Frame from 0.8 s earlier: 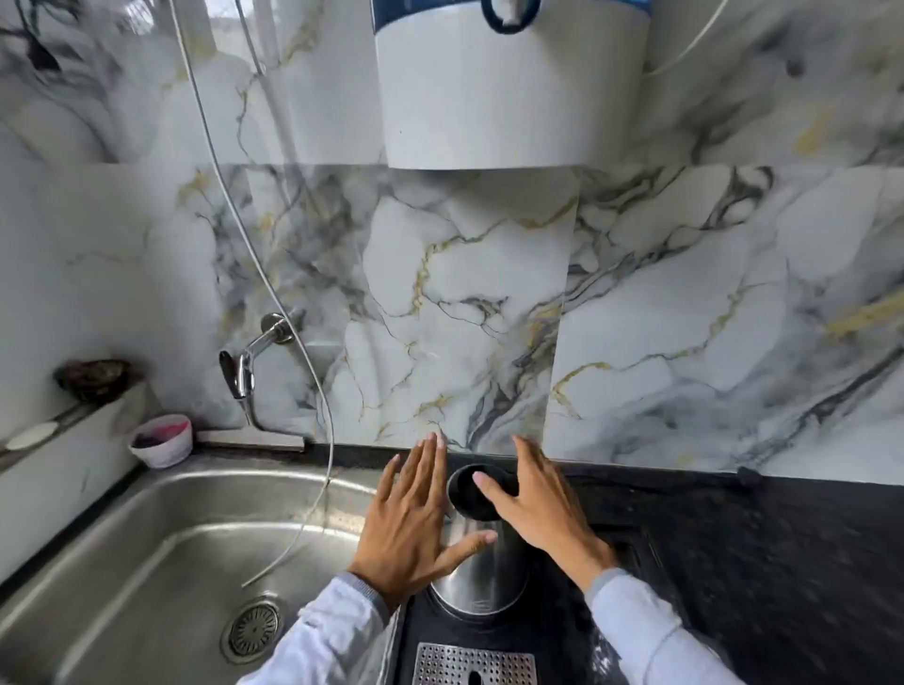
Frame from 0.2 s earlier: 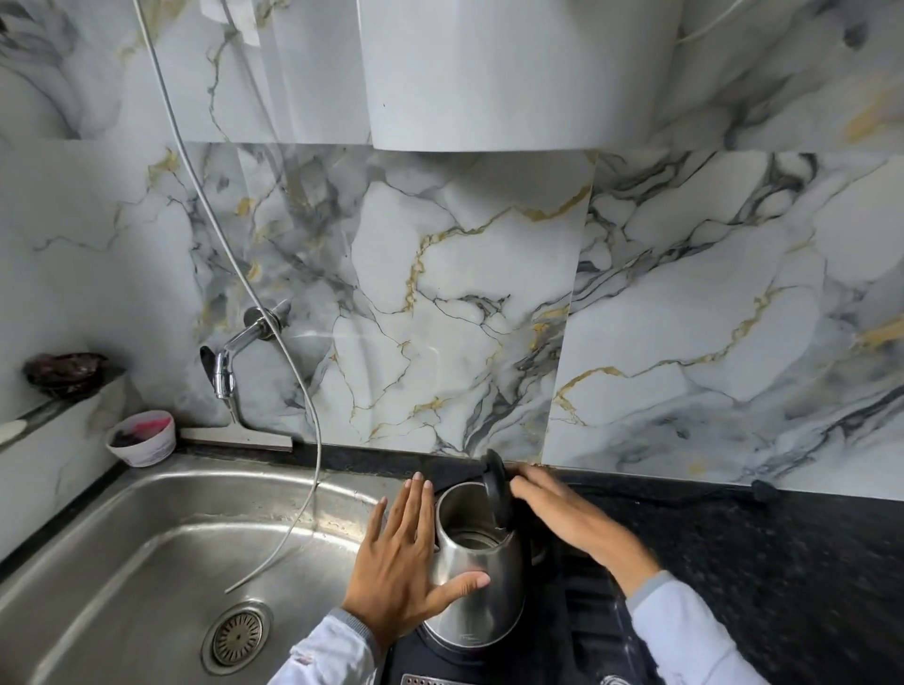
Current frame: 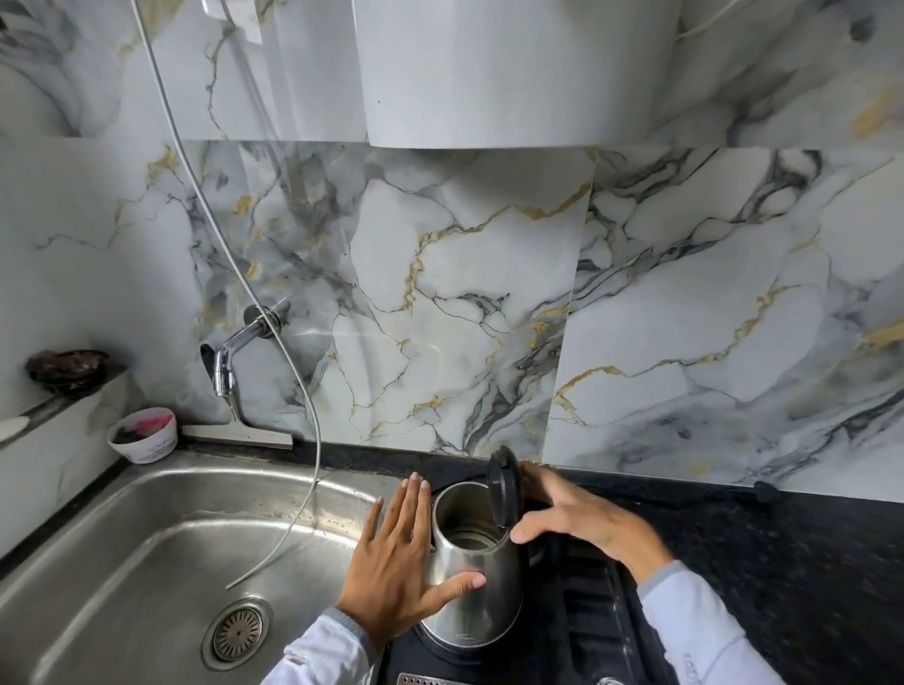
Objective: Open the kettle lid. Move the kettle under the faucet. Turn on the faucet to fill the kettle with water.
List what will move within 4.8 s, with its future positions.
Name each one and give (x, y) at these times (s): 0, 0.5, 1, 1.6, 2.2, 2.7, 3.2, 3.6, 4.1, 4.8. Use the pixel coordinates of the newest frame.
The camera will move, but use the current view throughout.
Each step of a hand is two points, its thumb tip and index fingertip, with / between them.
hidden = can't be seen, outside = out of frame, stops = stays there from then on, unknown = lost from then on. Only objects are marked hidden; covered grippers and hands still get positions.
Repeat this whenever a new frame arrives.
steel electric kettle with black lid: (476, 572) (474, 571) (407, 500) (248, 485) (252, 470) (249, 465) (243, 465) (244, 466) (250, 472) (254, 468)
left hand: (482, 579)/(425, 480) (481, 575)/(418, 503) (383, 503)/(334, 426) (193, 383)/(180, 381) (234, 385)/(223, 347) (203, 424)/(193, 376) (195, 426)/(186, 379) (193, 426)/(184, 379) (199, 412)/(196, 380) (226, 373)/(216, 377)
right hand: (508, 537)/(490, 485) (488, 520)/(506, 517) (411, 445)/(438, 445) (226, 435)/(268, 437) (233, 417)/(267, 418) (230, 409)/(264, 411) (222, 406)/(259, 409) (223, 408)/(257, 411) (231, 417)/(266, 418) (235, 414)/(269, 417)

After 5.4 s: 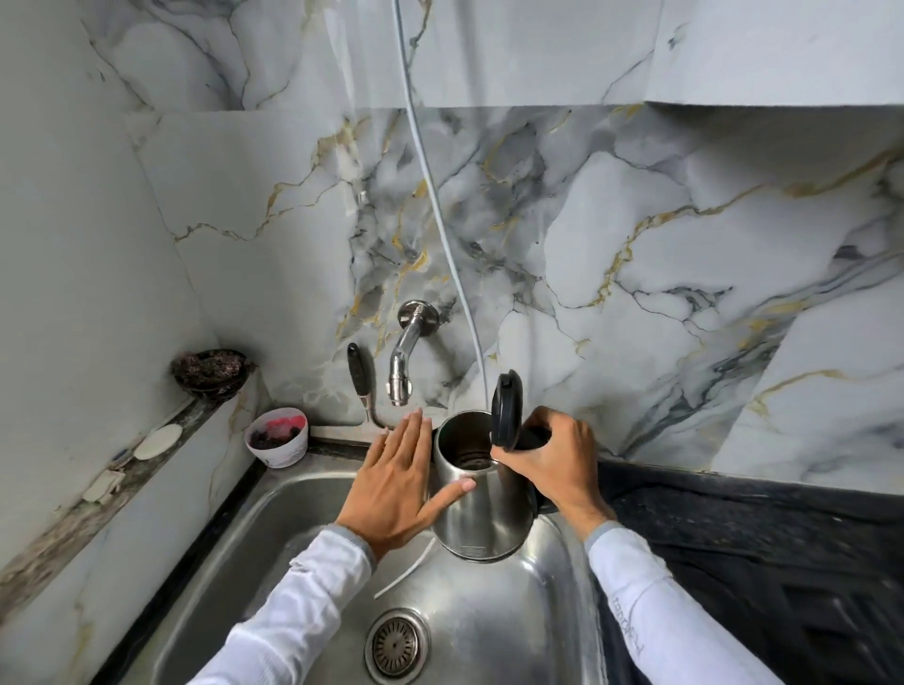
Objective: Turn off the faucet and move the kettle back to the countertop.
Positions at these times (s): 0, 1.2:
steel electric kettle with black lid: (483, 491) (791, 631)
left hand: (468, 482)/(427, 413) (784, 622)/(675, 545)
right hand: (493, 444)/(528, 444) (788, 571)/(808, 549)

